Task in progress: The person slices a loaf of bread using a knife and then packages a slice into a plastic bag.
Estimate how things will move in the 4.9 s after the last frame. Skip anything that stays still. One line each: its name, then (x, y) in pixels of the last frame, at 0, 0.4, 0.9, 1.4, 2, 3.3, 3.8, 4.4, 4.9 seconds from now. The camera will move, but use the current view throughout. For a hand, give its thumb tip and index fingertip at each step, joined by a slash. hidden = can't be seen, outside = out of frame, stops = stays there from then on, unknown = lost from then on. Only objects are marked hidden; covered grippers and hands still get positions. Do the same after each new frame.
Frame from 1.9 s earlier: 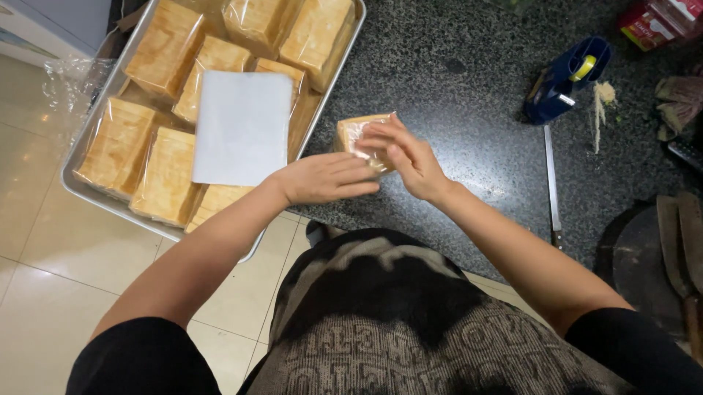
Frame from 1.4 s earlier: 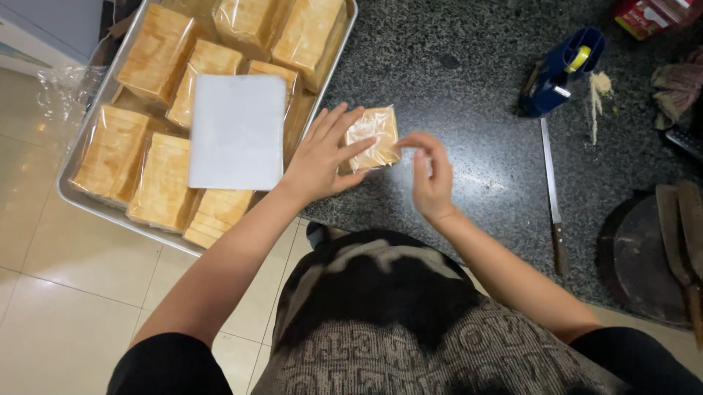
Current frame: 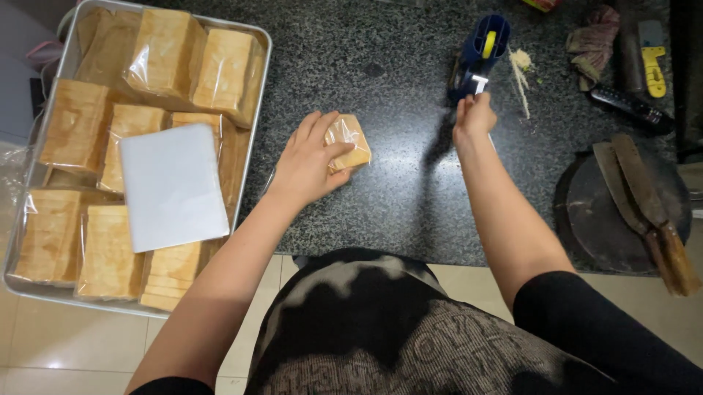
sliced bread loaf in clear plastic bag: (344, 143) (340, 143) (337, 141) (336, 140) (335, 146) (318, 152) (312, 154) (312, 148) (310, 143)
dark blue tape dispenser: (480, 59) (477, 58) (476, 57) (484, 51) (482, 58) (488, 45) stops
left hand: (346, 174)/(349, 148) (342, 174)/(344, 150) (340, 174)/(342, 149) (337, 175)/(339, 150) (337, 180)/(337, 154) (322, 185)/(323, 157) (318, 191)/(298, 157) (324, 187)/(315, 159) (322, 174)/(305, 151)
right hand: (482, 89)/(477, 95) (482, 75)/(474, 91) (476, 88)/(467, 95) (462, 79)/(462, 77) (477, 66)/(466, 83) (388, 133)/(386, 124) (343, 171)/(354, 161) (353, 183)/(353, 181) (374, 185)/(360, 192)

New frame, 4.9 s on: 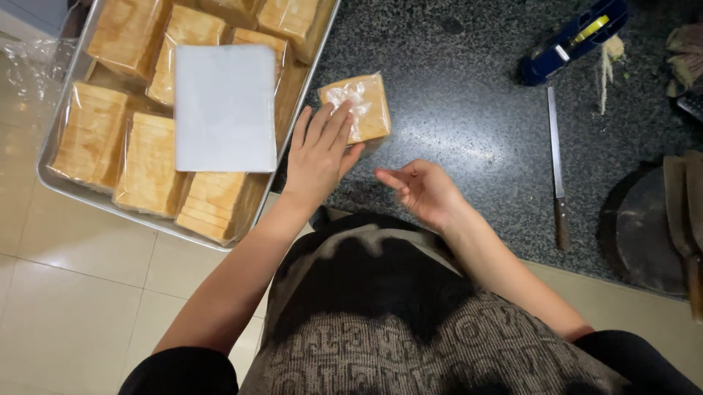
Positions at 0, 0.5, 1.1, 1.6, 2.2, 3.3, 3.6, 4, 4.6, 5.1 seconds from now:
sliced bread loaf in clear plastic bag: (356, 110) (368, 117) (381, 117) (353, 130) (348, 130) (345, 130) (328, 147) stops
left hand: (361, 146)/(349, 118) (382, 145)/(396, 52) (349, 169)/(312, 92) (340, 177)/(294, 122) (297, 138)/(299, 136) (306, 68)/(301, 49) (297, 125)/(298, 100) (356, 192)/(342, 169) (372, 191)/(361, 168) (368, 193)/(372, 183)
right hand: (407, 169)/(390, 173) (387, 175)/(367, 181) (441, 94)/(409, 87) (403, 129)/(415, 95) (410, 120)/(409, 115) (397, 167)/(398, 155) (391, 184)/(394, 162) (373, 183)/(349, 161) (375, 176)/(351, 156) (377, 178)/(347, 158)

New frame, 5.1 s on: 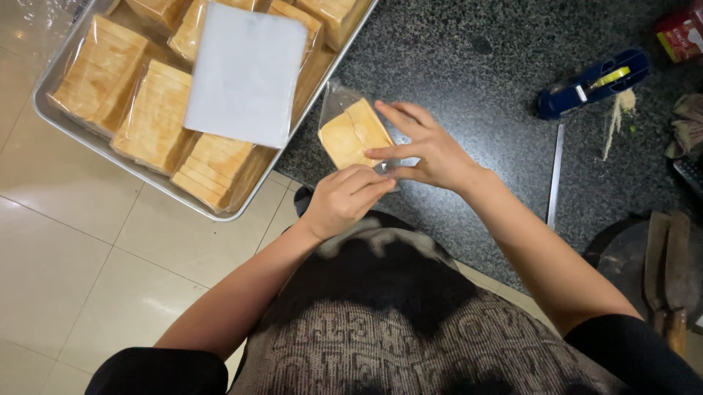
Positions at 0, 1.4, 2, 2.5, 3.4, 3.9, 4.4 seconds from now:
sliced bread loaf in clear plastic bag: (356, 138) (357, 138) (352, 138) (363, 129) (399, 84) (416, 83) (421, 82)
dark blue tape dispenser: (592, 84) (592, 84) (592, 84) (592, 84) (592, 84) (595, 95) (586, 98)
left hand: (383, 194)/(389, 184) (361, 175)/(364, 152) (364, 172)/(362, 152) (370, 165)/(375, 140) (407, 120)/(410, 96) (418, 118)/(423, 93) (422, 117)/(425, 94)
right hand: (391, 180)/(368, 155) (337, 120)/(323, 92) (360, 165)/(341, 132) (382, 156)/(369, 122) (428, 114)/(423, 86) (595, 100)/(581, 88) (581, 103)/(570, 104)

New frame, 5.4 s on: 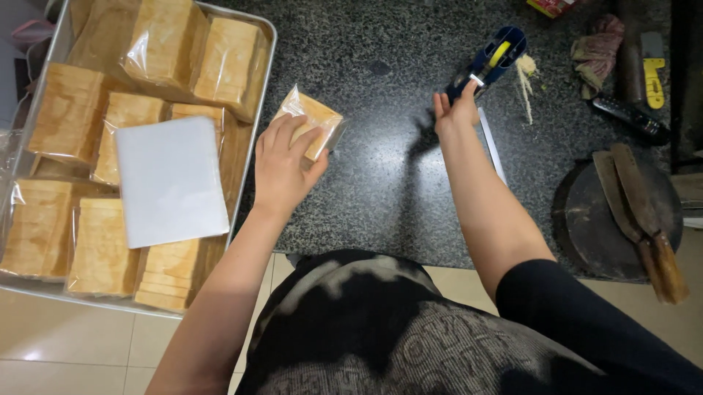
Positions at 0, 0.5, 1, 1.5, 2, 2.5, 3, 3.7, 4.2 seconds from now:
sliced bread loaf in clear plastic bag: (309, 124) (301, 127) (287, 131) (281, 134) (293, 134) (289, 132) (292, 137) stops
left hand: (323, 153)/(316, 132) (317, 158)/(310, 136) (299, 148)/(286, 131) (297, 150)/(266, 123) (297, 152)/(289, 134) (313, 165)/(297, 129) (291, 148)/(288, 120) (300, 142)/(305, 125) (301, 143)/(299, 128)
right hand: (475, 80)/(465, 94) (453, 80)/(445, 88) (329, 134)/(345, 79) (303, 123)/(326, 88) (332, 89)/(317, 109) (366, 100)/(348, 107) (314, 144)/(319, 126) (311, 144)/(320, 136) (315, 141)/(317, 130)

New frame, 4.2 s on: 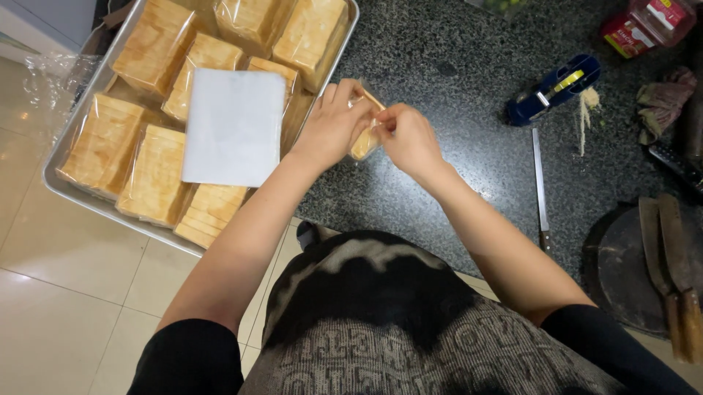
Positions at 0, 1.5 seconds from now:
right hand: (378, 128)/(382, 119) (381, 112)/(380, 117)

